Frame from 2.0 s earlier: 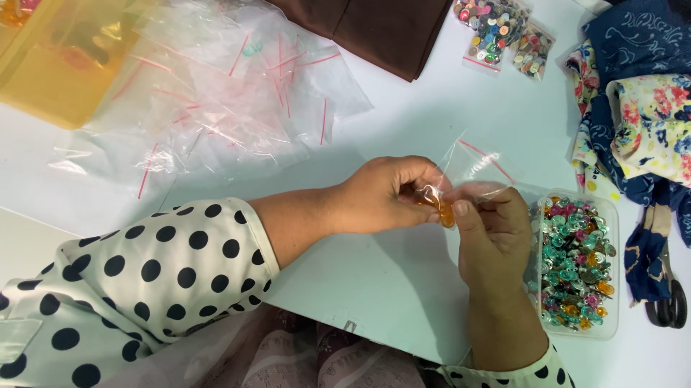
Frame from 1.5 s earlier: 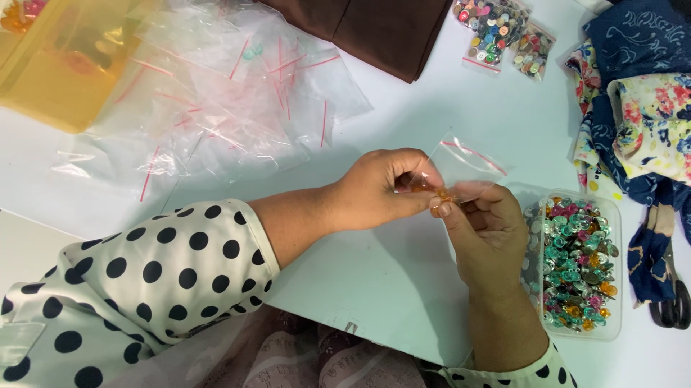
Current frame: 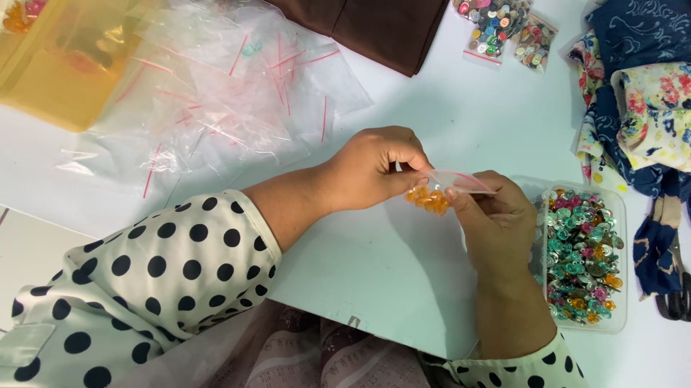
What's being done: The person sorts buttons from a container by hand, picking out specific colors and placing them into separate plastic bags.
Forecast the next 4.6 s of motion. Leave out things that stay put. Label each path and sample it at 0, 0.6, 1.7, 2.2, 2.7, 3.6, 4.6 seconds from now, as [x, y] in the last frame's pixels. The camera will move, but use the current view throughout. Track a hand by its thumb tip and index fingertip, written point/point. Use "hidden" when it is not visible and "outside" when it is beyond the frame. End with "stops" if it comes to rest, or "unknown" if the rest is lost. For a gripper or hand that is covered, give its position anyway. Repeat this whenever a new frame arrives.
small zip bag of orange buttons: [441, 192] [414, 217] [410, 198] [413, 204] [415, 196] [412, 203] [407, 203]
left hand: [424, 173]/[430, 173] [392, 220]/[391, 223] [387, 213]/[378, 220] [358, 224]/[375, 229] [382, 215]/[381, 223] [353, 245]/[381, 233] [358, 234]/[380, 226]
right hand: [448, 193]/[460, 191] [435, 220]/[426, 227] [407, 231]/[401, 221] [416, 232]/[414, 226] [413, 228]/[403, 218] [395, 231]/[411, 215] [399, 297]/[400, 223]

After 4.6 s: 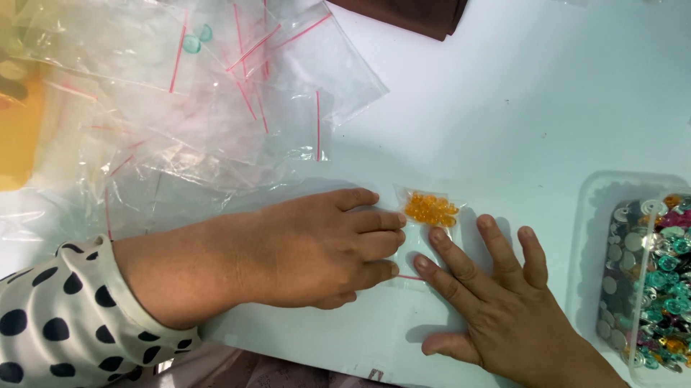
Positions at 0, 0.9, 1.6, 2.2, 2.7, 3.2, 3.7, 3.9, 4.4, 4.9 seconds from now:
small zip bag of orange buttons: [428, 231] [426, 237] outside outside outside hidden hidden hidden hidden hidden
left hand: [362, 281]/[392, 267] [355, 298]/[391, 277] outside outside unknown
right hand: [419, 349]/[419, 257] [427, 327]/[424, 264] outside outside unknown

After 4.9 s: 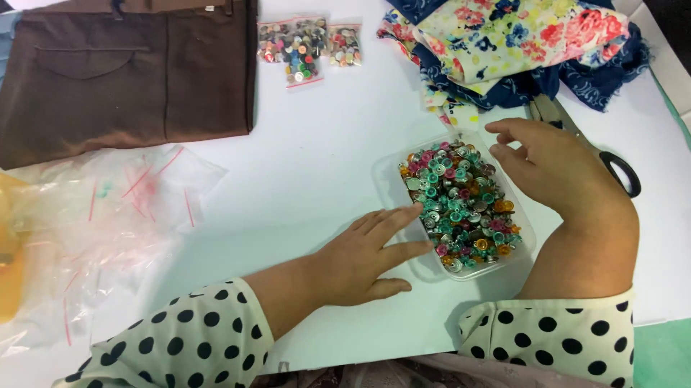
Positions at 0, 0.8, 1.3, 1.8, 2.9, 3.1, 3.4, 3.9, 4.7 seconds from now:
left hand: [408, 284]/[426, 242] [395, 285]/[409, 234] [392, 284]/[410, 236] [391, 283]/[409, 235] [387, 286]/[409, 237] [388, 287]/[410, 237] [388, 286]/[411, 237] [387, 280]/[410, 237] [428, 198]/[422, 188]
right hand: [498, 150]/[487, 131] [470, 153]/[451, 138] [463, 187]/[427, 183] [415, 200]/[406, 189] [441, 202]/[429, 185] [435, 199]/[424, 188] [438, 180]/[428, 171] [432, 198]/[426, 184] [456, 195]/[448, 196]

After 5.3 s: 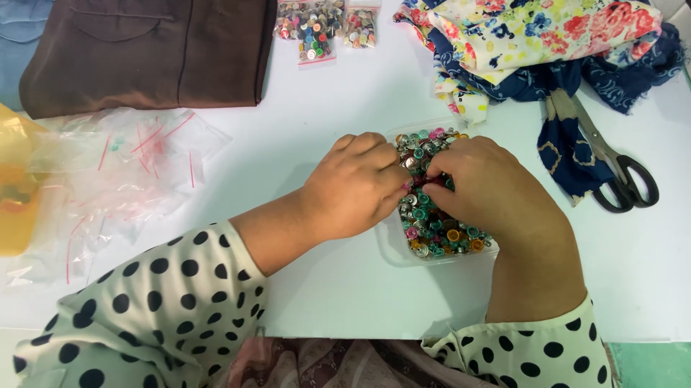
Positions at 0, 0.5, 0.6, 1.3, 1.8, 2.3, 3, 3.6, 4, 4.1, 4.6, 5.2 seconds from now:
pink button: [408, 185] [320, 214] [326, 219] hidden hidden hidden hidden hidden hidden hidden [311, 230] [311, 230]
pink button: [431, 180] hidden hidden hidden [340, 229] stops
orange button: hidden hidden hidden hidden hidden hidden hidden hidden [395, 171] [394, 172] [310, 215] [302, 206]
left hand: [403, 187]/[399, 180] [316, 212]/[311, 210] [312, 217]/[306, 216] [294, 214]/[288, 226] [331, 224]/[318, 206] [388, 186]/[391, 184] [405, 189]/[390, 184] [397, 183]/[401, 173] [389, 172]/[397, 170] [392, 172]/[394, 171] [309, 215]/[312, 213] [304, 204]/[300, 207]
right hand: [429, 187]/[436, 183] [335, 198]/[332, 191] [309, 227]/[302, 220] [321, 225]/[316, 219] [389, 166]/[383, 156] [469, 160]/[456, 140] [433, 160]/[427, 153] [441, 149]/[436, 144] [447, 150]/[431, 141] [443, 148]/[432, 139] [336, 228]/[330, 226] [362, 185]/[362, 180]

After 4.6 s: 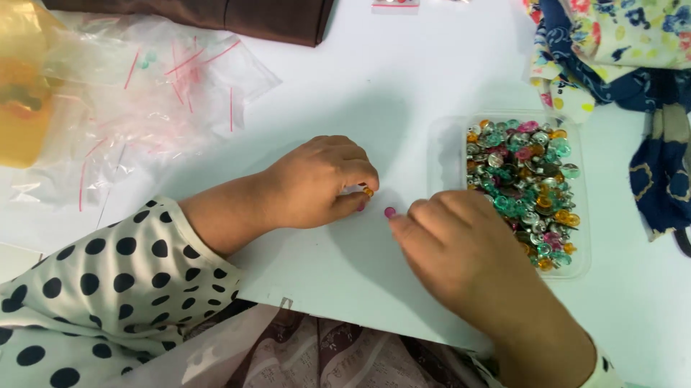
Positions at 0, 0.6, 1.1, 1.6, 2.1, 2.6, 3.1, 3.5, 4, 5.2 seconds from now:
left hand: [366, 192]/[371, 191] [370, 181]/[366, 184] [472, 137]/[478, 138] [468, 135]/[457, 134] [464, 143]/[465, 131] [463, 170]/[472, 174] [465, 170]/[464, 171] [469, 170]/[465, 174] [469, 187]/[467, 178] [495, 209]/[495, 215]
right hand: [409, 219]/[401, 216] [445, 173]/[448, 168] [588, 150]/[570, 137] [586, 179]/[564, 175] [545, 203]/[548, 198] [529, 198]/[527, 198] [481, 228]/[474, 214] [517, 187]/[515, 173] [498, 207]/[495, 196] [552, 166]/[542, 149]

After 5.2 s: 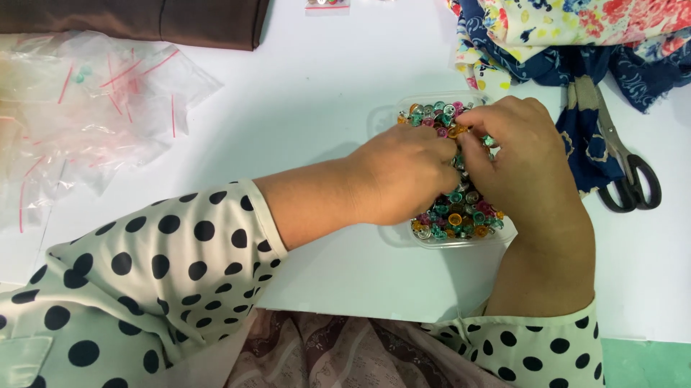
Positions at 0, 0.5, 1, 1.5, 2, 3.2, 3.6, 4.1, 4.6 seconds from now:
orange button: hidden hidden [294, 171] [362, 167] hidden hidden hidden hidden hidden
left hand: [429, 183]/[429, 189] [442, 203]/[438, 215] [293, 175]/[295, 172] [361, 170]/[358, 164] [406, 114]/[416, 112] [302, 184]/[302, 184] [306, 184]/[304, 181] [423, 170]/[438, 150] [431, 134]/[433, 129]
right hand: [469, 137]/[458, 122] [470, 133]/[460, 120] [345, 189]/[346, 186] [422, 143]/[419, 134] [474, 124]/[464, 112] [326, 200]/[325, 206] [318, 203]/[315, 199] [460, 150]/[458, 130] [457, 117]/[458, 106]

